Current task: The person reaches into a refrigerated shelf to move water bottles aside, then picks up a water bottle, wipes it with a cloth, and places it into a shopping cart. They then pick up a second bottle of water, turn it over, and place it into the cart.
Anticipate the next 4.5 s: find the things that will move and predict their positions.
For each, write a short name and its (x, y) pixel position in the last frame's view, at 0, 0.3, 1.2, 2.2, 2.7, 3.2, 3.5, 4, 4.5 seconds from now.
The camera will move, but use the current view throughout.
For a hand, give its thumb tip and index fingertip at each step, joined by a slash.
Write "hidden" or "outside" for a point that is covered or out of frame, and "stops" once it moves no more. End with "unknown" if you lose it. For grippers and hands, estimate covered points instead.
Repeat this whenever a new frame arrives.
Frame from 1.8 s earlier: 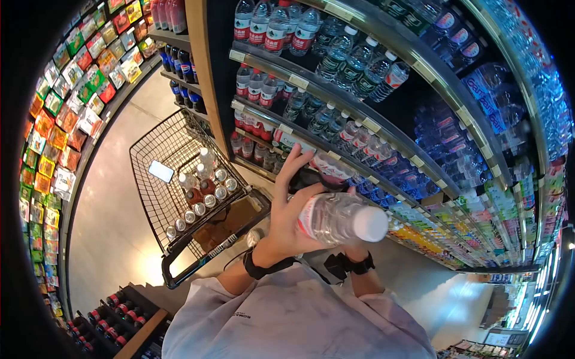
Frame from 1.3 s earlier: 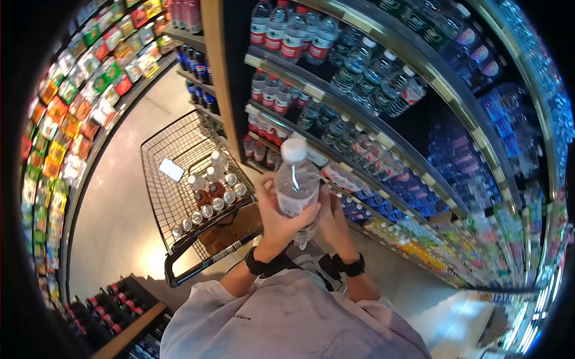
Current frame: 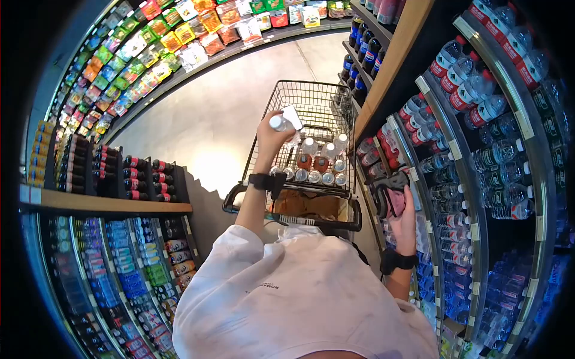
clear water bottle with white cap and red-white label: (284, 128) (281, 144) hidden hidden hidden hidden hidden hidden hidden
clear water bottle with white cap and red-white label: (511, 211) (511, 211) (511, 211) (504, 240) (499, 254) (483, 315) (462, 343) (442, 345) (437, 320)
pink and dark gray cloth: (392, 195) (382, 203) (415, 267) (447, 328) (448, 305) (450, 322) (440, 353) outside (429, 342)
left hand: (293, 131)/(284, 115) (290, 143)/(285, 136) (366, 146)/(365, 152) (520, 235)/(527, 209) (503, 263)/(518, 254) (485, 334)/(494, 319) outside/(477, 345) outside/(469, 355) outside/(467, 332)
right hand: (407, 187)/(394, 183) (400, 197)/(391, 193) (415, 271)/(428, 262) (451, 334)/(450, 328) (440, 312)/(455, 308) (457, 323)/(458, 313) (436, 353)/(447, 342) outside/(437, 350) (400, 341)/(441, 332)

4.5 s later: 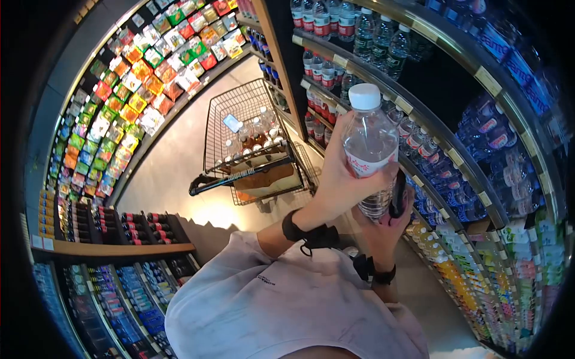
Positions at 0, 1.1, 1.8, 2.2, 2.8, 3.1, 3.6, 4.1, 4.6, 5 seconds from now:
clear water bottle with white cap and red-white label: (371, 160) (357, 163) (375, 154) (391, 149) (392, 151) (385, 158) (383, 161) (388, 166) (385, 167) (373, 159)
pink and dark gray cloth: (396, 199) (384, 205) (404, 199) (410, 199) (409, 202) (405, 205) (404, 205) (400, 209) (398, 211) (396, 197)
left hand: (400, 181)/(374, 114) (345, 182)/(377, 115) (387, 174)/(396, 105) (413, 159)/(396, 104) (419, 169)/(405, 115) (402, 170)/(407, 122) (413, 161)/(401, 129) (418, 172)/(398, 134) (375, 118)/(391, 128) (377, 126)/(378, 119)
right hand: (350, 210)/(401, 180) (347, 245)/(357, 195) (353, 229)/(383, 183) (355, 211)/(403, 176) (358, 210)/(399, 177) (355, 230)/(385, 185) (354, 223)/(391, 189) (354, 229)/(379, 191) (368, 224)/(376, 193) (350, 216)/(387, 184)

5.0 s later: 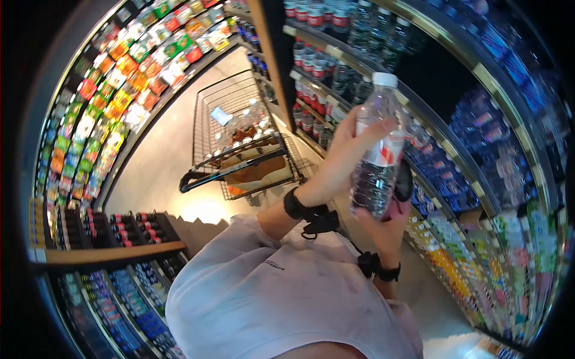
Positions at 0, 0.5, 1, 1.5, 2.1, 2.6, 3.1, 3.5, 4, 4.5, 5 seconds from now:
clear water bottle with white cap and red-white label: (377, 151) (331, 133) (274, 117) (289, 102) (353, 95) (337, 95) (232, 109) (190, 127) (178, 134) (178, 131) (250, 105)
pink and dark gray cloth: (401, 188) (366, 168) (316, 147) (325, 130) (382, 126) (369, 121) (276, 127) (229, 140) (215, 148) (215, 142) (280, 92)
left hand: (390, 119)/(387, 111) (307, 95)/(323, 102) (246, 89)/(262, 89) (247, 69)/(283, 66) (363, 79)/(346, 57) (324, 68)/(329, 59) (203, 94)/(219, 77) (162, 116)/(178, 99) (148, 125)/(167, 108) (181, 122)/(175, 108) (257, 123)/(232, 83)
right hand: (357, 209)/(390, 176) (330, 193)/(357, 166) (284, 173)/(311, 146) (297, 156)/(309, 129) (376, 149)/(357, 130) (362, 147)/(343, 125) (260, 159)/(260, 135) (213, 172)/(224, 148) (200, 177)/(211, 156) (208, 146)/(216, 134) (245, 102)/(266, 77)

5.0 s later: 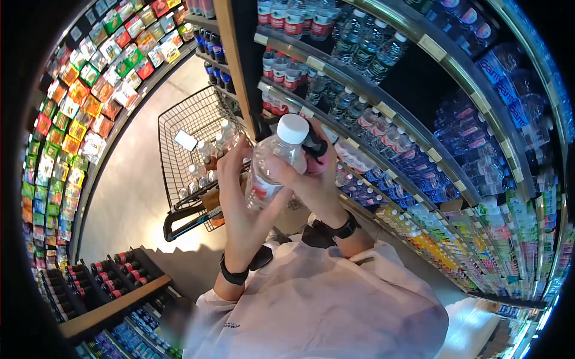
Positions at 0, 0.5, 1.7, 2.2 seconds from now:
clear water bottle with white cap and red-white label: (274, 166) (404, 129) (194, 121) (159, 155)
pink and dark gray cloth: (313, 149) (428, 130) hidden (165, 123)
left hand: (283, 186)/(245, 136) (404, 170)/(369, 103) (209, 131)/(192, 98) (161, 156)/(142, 149)
right hand: (270, 165)/(286, 124) (407, 148)/(405, 113) (246, 103)/(237, 107) (161, 139)/(159, 130)

